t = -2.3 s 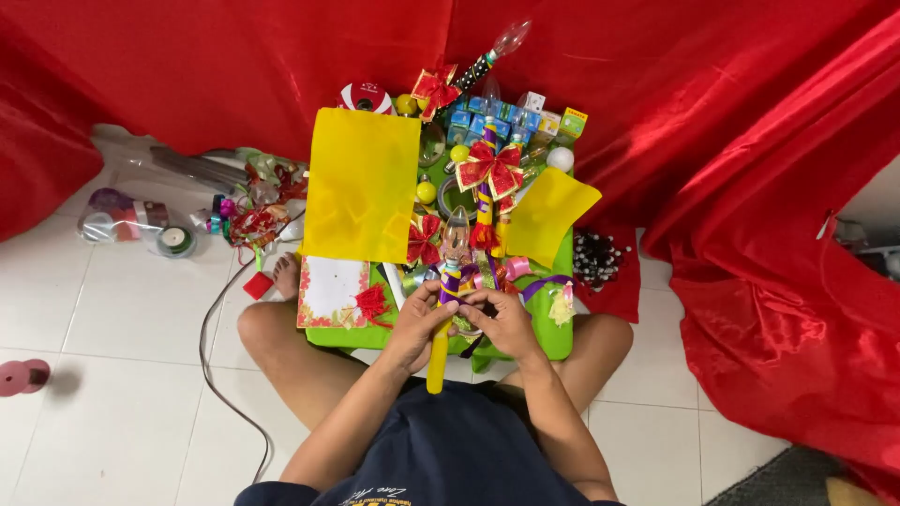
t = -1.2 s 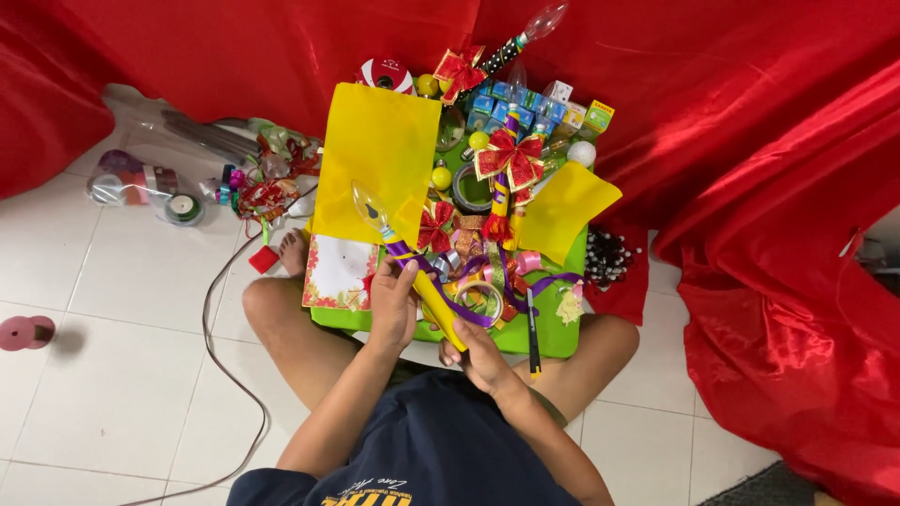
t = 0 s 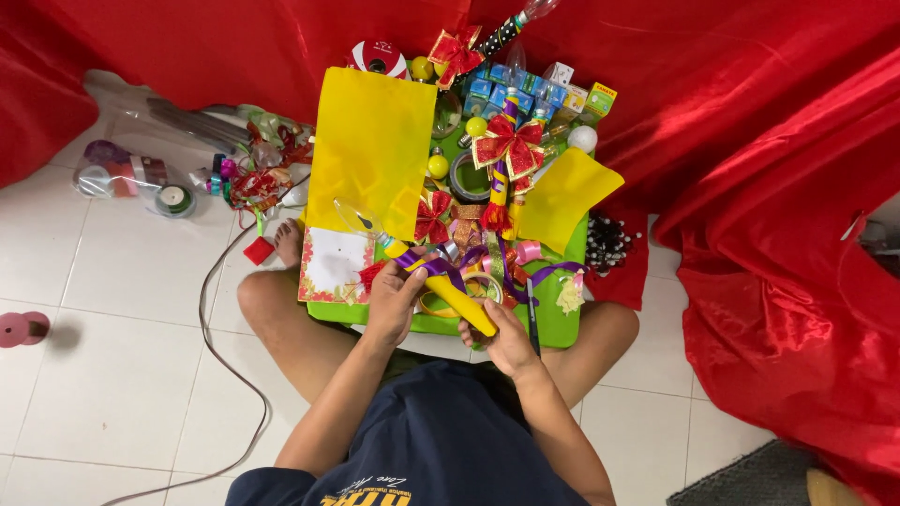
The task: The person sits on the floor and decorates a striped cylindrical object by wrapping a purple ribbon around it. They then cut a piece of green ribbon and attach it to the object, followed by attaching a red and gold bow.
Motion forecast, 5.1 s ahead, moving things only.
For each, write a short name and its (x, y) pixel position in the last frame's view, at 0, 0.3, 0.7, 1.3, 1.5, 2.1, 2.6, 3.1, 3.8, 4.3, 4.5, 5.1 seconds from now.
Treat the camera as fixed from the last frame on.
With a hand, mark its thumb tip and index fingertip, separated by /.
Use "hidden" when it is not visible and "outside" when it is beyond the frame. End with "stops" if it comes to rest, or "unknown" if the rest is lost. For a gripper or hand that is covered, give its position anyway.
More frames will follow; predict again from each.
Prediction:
purple ribbon: (429, 267) (431, 267) (434, 266) (438, 271) (439, 271) (434, 266) (434, 268) (428, 272) (427, 271) (425, 273) (425, 275) (420, 283)
left hand: (425, 270)/(421, 249) (425, 270)/(422, 249) (433, 272)/(427, 248) (439, 273)/(433, 250) (439, 271)/(433, 249) (441, 272)/(436, 250) (441, 274)/(433, 247) (437, 279)/(429, 248) (439, 277)/(431, 248) (438, 281)/(430, 255) (438, 285)/(430, 253) (434, 296)/(428, 258)
right hand: (488, 301)/(464, 304) (476, 305)/(463, 322) (473, 314)/(461, 300) (473, 319)/(468, 295) (472, 321)/(472, 293) (482, 311)/(472, 293) (475, 318)/(473, 292) (494, 309)/(473, 296) (474, 315)/(472, 292) (471, 316)/(473, 290) (487, 312)/(484, 281) (484, 327)/(479, 289)

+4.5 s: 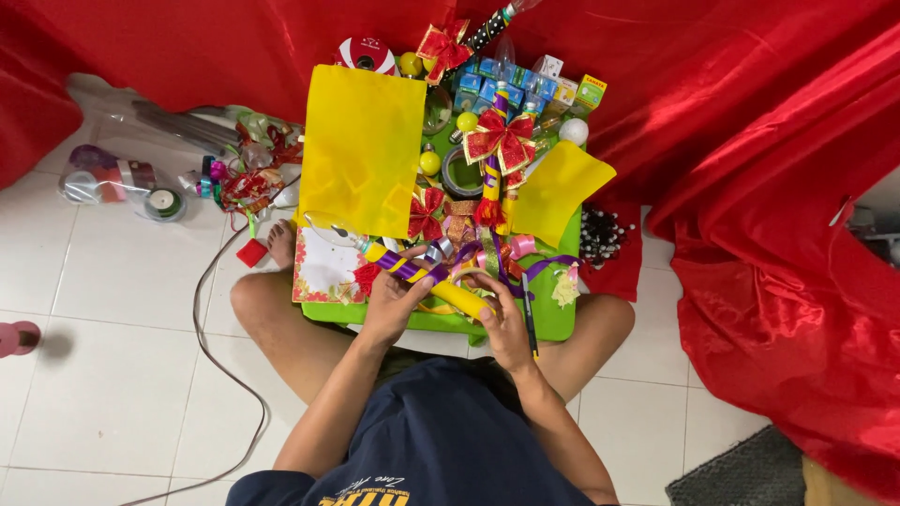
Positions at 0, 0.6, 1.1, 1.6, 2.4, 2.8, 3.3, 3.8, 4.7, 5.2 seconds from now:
purple ribbon: (419, 271) (414, 280) (422, 276) (419, 271) (423, 280) (425, 278) (431, 287) (421, 279) (425, 285) (428, 284)
left hand: (433, 281)/(424, 249) (429, 292)/(422, 254) (435, 293)/(429, 252) (440, 287)/(432, 253) (443, 296)/(438, 261) (446, 294)/(441, 262) (452, 305)/(443, 285) (449, 298)/(438, 277) (408, 280)/(413, 256) (432, 297)/(432, 266)
right hand: (482, 306)/(479, 275) (480, 321)/(474, 284) (476, 313)/(465, 296) (464, 315)/(466, 288) (497, 299)/(479, 280) (456, 307)/(457, 296) (467, 288)/(465, 276) (469, 301)/(474, 274) (479, 315)/(455, 307) (481, 314)/(458, 308)

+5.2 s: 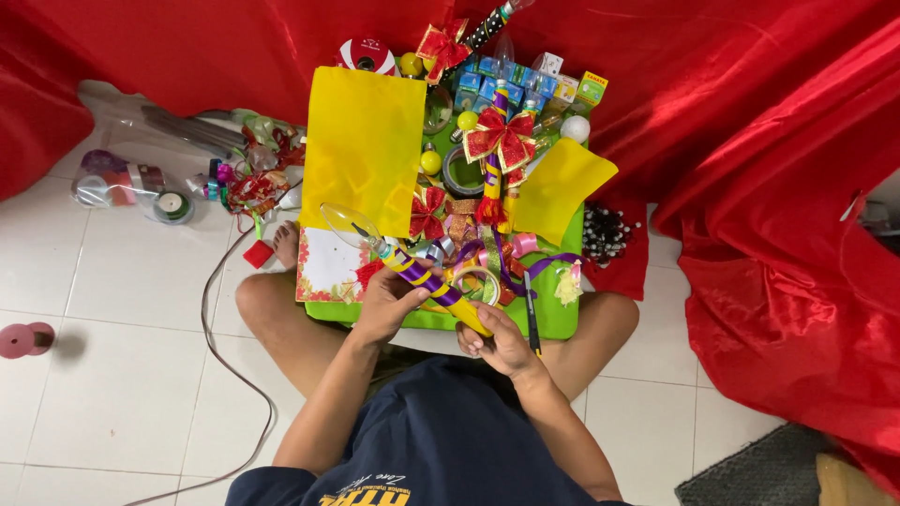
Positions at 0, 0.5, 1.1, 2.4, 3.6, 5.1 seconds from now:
yellow candle stick with clear bulb: (415, 274) (415, 279) (410, 292) (411, 279) (422, 275) (431, 277)
purple ribbon: (427, 282) (428, 288) (425, 300) (428, 287) (438, 286) (469, 283)
left hand: (430, 295)/(431, 264) (425, 309)/(432, 259) (413, 304)/(424, 282) (433, 298)/(431, 269) (435, 278)/(424, 265) (433, 273)/(429, 268)
right hand: (481, 312)/(458, 306) (481, 310)/(457, 321) (477, 315)/(455, 328) (470, 316)/(463, 298) (457, 311)/(459, 291) (490, 282)/(504, 272)

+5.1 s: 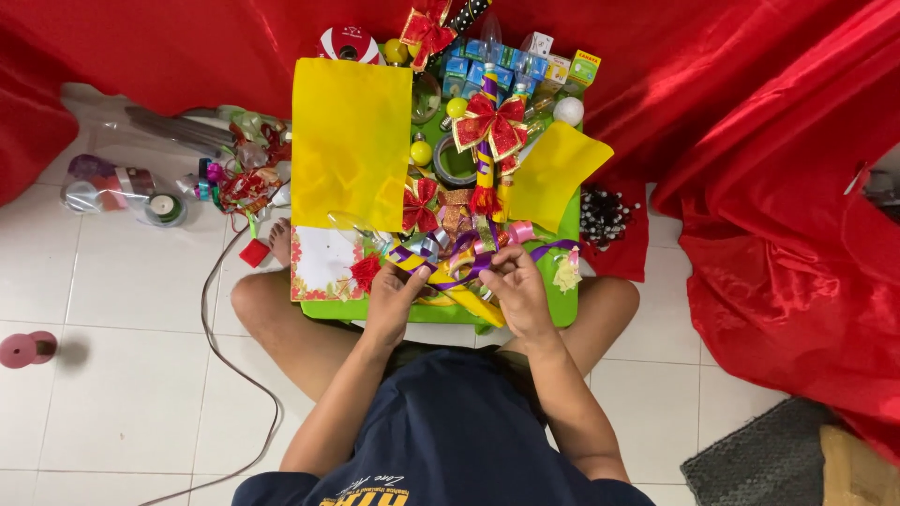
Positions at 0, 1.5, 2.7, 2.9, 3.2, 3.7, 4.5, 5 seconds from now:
purple ribbon: (464, 275) (459, 298) (470, 283) (473, 284) (474, 287) (454, 286) (445, 277) (446, 276)
left hand: (427, 267)/(422, 262) (408, 259)/(407, 252) (435, 281)/(431, 267) (432, 282)/(432, 271) (430, 279)/(436, 271) (428, 269)/(424, 258) (444, 283)/(419, 242) (445, 283)/(425, 252)
right hand: (485, 274)/(500, 263) (478, 322)/(477, 322) (504, 275)/(503, 249) (507, 272)/(504, 246) (518, 274)/(506, 255) (487, 307)/(488, 260) (485, 300)/(476, 263) (483, 304)/(488, 258)

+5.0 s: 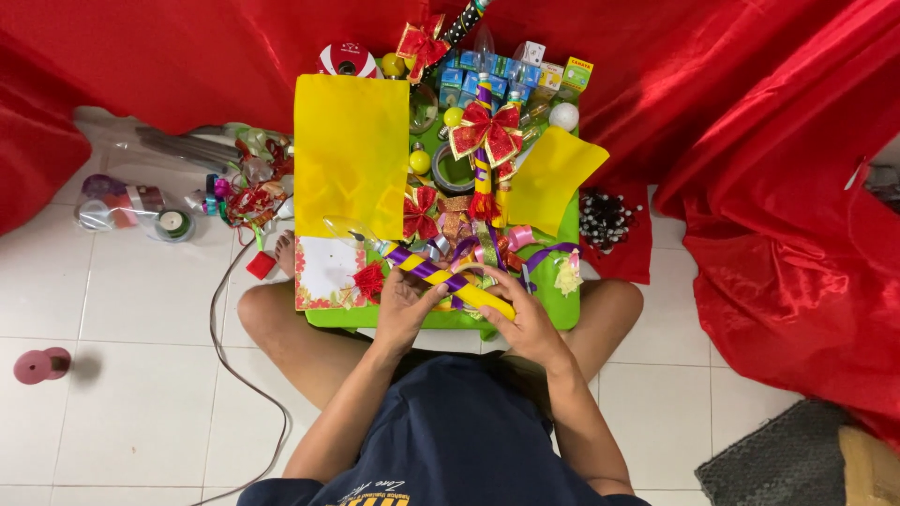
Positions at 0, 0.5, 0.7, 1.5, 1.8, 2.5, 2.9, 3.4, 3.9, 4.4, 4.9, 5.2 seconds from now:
yellow candle stick with clear bulb: (425, 271) (425, 283) (425, 284) (429, 288) (419, 276) (402, 264) (414, 275) (413, 277) (405, 269) (423, 282) (415, 279) (407, 274)
purple ribbon: (446, 281) (449, 290) (450, 291) (452, 291) (444, 281) (457, 284) (469, 282) (470, 289) (472, 295) (484, 289) (464, 283) (445, 279)
left hand: (445, 288)/(425, 258) (447, 301)/(427, 267) (447, 301)/(428, 268) (441, 295)/(434, 277) (429, 281)/(422, 265) (411, 267)/(398, 253) (425, 280)/(414, 265) (426, 280)/(414, 265) (413, 272)/(405, 259) (436, 284)/(426, 269) (426, 282)/(414, 266) (419, 277)/(409, 261)
right hand: (483, 308)/(486, 263) (476, 300)/(486, 270) (455, 299)/(465, 272) (470, 287)/(468, 276) (453, 291)/(454, 316) (496, 314)/(482, 313) (552, 305)/(510, 286) (520, 298)/(514, 288) (509, 326)/(504, 321) (525, 292)/(519, 269) (510, 287)/(500, 266) (491, 290)/(490, 283)

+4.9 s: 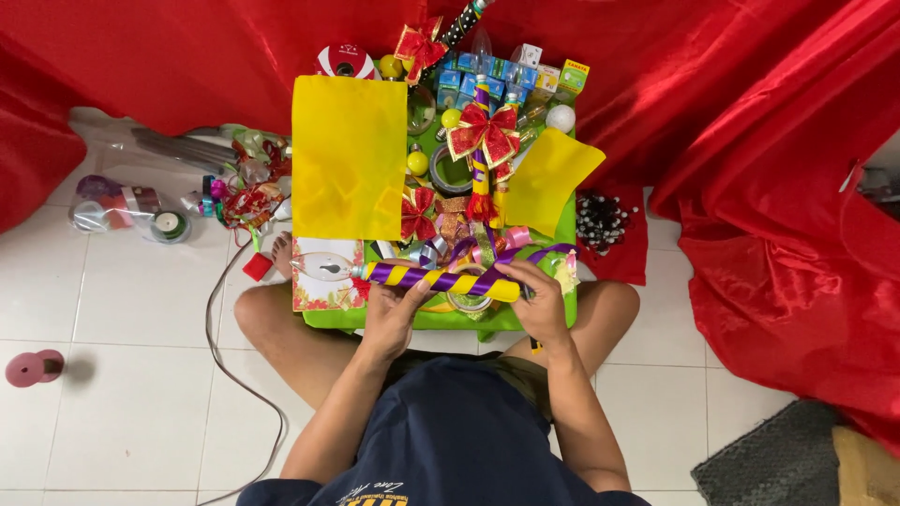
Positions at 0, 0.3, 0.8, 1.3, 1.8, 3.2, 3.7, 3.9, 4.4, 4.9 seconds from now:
yellow candle stick with clear bulb: (413, 278) (406, 274) (403, 270) (417, 274) (407, 278) (389, 269) (389, 277) (378, 255) (368, 217) (368, 219)
purple ribbon: (463, 282) (444, 279) (437, 271) (446, 276) (438, 281) (404, 285) (399, 296) (385, 275) (364, 236) (365, 240)
left hand: (425, 281)/(413, 266) (418, 277)/(407, 261) (415, 272)/(404, 257) (427, 277)/(415, 264) (420, 283)/(407, 269) (446, 334)/(431, 301) (429, 341)/(422, 312) (408, 327)/(398, 296) (360, 286)/(350, 266) (368, 287)/(351, 261)
right hand: (508, 287)/(499, 266) (489, 290)/(488, 283) (495, 293)/(487, 296) (510, 287)/(504, 280) (493, 292)/(496, 275) (439, 344)/(448, 327) (438, 371)/(439, 340) (464, 356)/(467, 329) (485, 336)/(489, 315) (487, 294)/(507, 276)

